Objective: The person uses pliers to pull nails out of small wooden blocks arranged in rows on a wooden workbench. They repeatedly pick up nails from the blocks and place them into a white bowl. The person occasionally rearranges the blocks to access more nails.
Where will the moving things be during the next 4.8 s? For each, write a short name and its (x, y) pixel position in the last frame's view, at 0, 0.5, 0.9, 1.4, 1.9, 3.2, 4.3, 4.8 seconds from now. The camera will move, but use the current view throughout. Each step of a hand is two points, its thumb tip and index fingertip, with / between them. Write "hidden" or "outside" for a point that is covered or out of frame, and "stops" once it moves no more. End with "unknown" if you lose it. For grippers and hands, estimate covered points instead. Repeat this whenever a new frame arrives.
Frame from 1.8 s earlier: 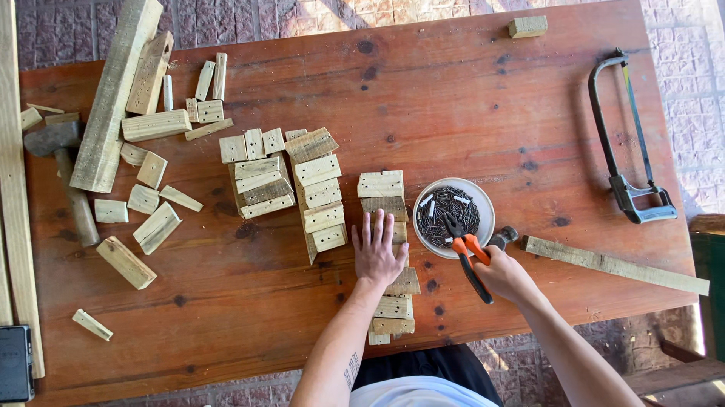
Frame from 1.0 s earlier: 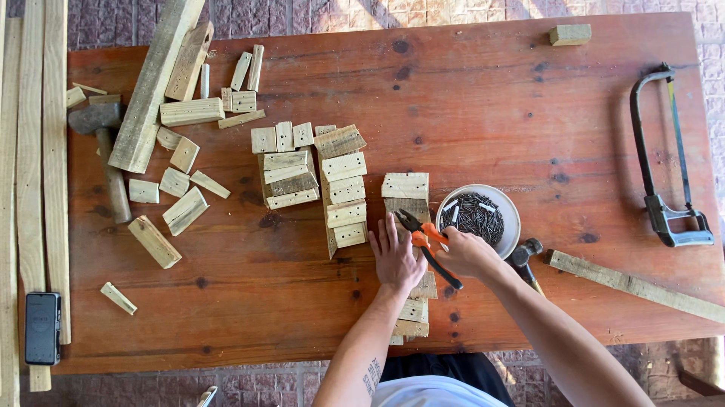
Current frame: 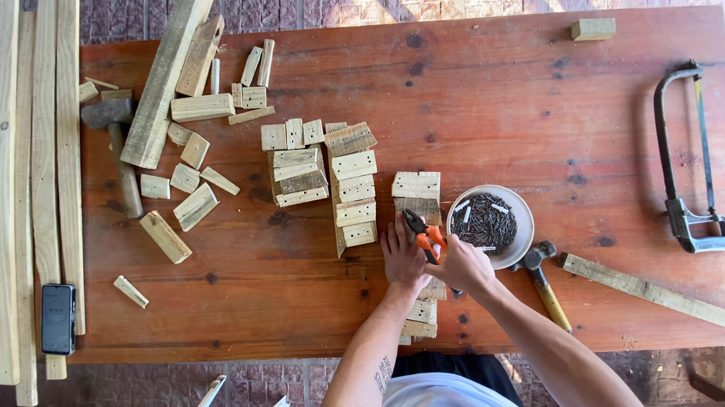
orange-handled pliers: (429, 241) (428, 244) (438, 232) (443, 237) (440, 236) (433, 221) (526, 250) (506, 247)
left hand: (427, 247)/(422, 221) (437, 255)/(421, 221) (433, 250)/(422, 226) (437, 250)/(422, 233) (435, 249)/(420, 235) (438, 247)/(422, 225) (436, 236)/(426, 209) (447, 222)/(435, 194)
right hand: (422, 269)/(445, 251) (420, 272)/(435, 265) (431, 261)/(451, 239) (461, 246)/(462, 235) (449, 243)/(456, 237) (436, 248)/(454, 234) (534, 262)/(540, 253) (515, 259)/(524, 255)

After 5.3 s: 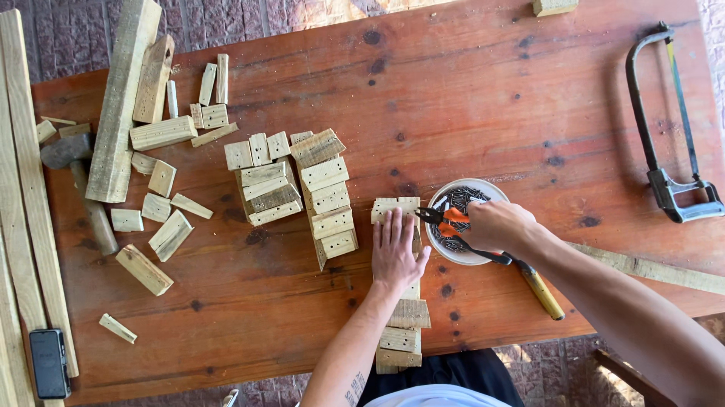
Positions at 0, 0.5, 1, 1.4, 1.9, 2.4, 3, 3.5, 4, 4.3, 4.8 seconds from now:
orange-handled pliers: (454, 224) (450, 225) (443, 220) (444, 216) (504, 238) (413, 219) (404, 216) (399, 214) (399, 217) (403, 218) (465, 231)
right hand: (471, 233)/(475, 223) (447, 251)/(467, 217) (460, 241)/(467, 226) (465, 236)/(472, 214) (523, 250)/(531, 233) (436, 228)/(437, 211) (431, 232)/(429, 209) (427, 227)/(422, 211) (429, 233)/(427, 215) (426, 234)/(431, 213) (466, 243)/(490, 232)

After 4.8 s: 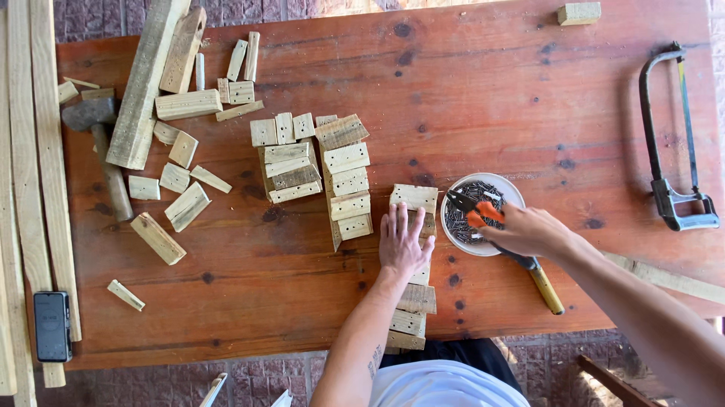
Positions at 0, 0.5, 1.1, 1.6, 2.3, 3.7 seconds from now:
orange-handled pliers: (486, 216) (498, 261) (471, 287) stops
long wooden strip with nailed blocks: (411, 268) (406, 268) (403, 261) (405, 262) (404, 256) (398, 210)
left hand: (432, 237)/(421, 209) (416, 239)/(409, 216) (382, 350)/(367, 314) (386, 354)/(374, 315) (389, 347)/(378, 304) (375, 292)/(374, 281)
right hand: (484, 228)/(505, 221) (503, 277)/(506, 263) (476, 291)/(481, 282) (462, 307)/(463, 293) (432, 295)/(430, 275) (446, 277)/(430, 275)

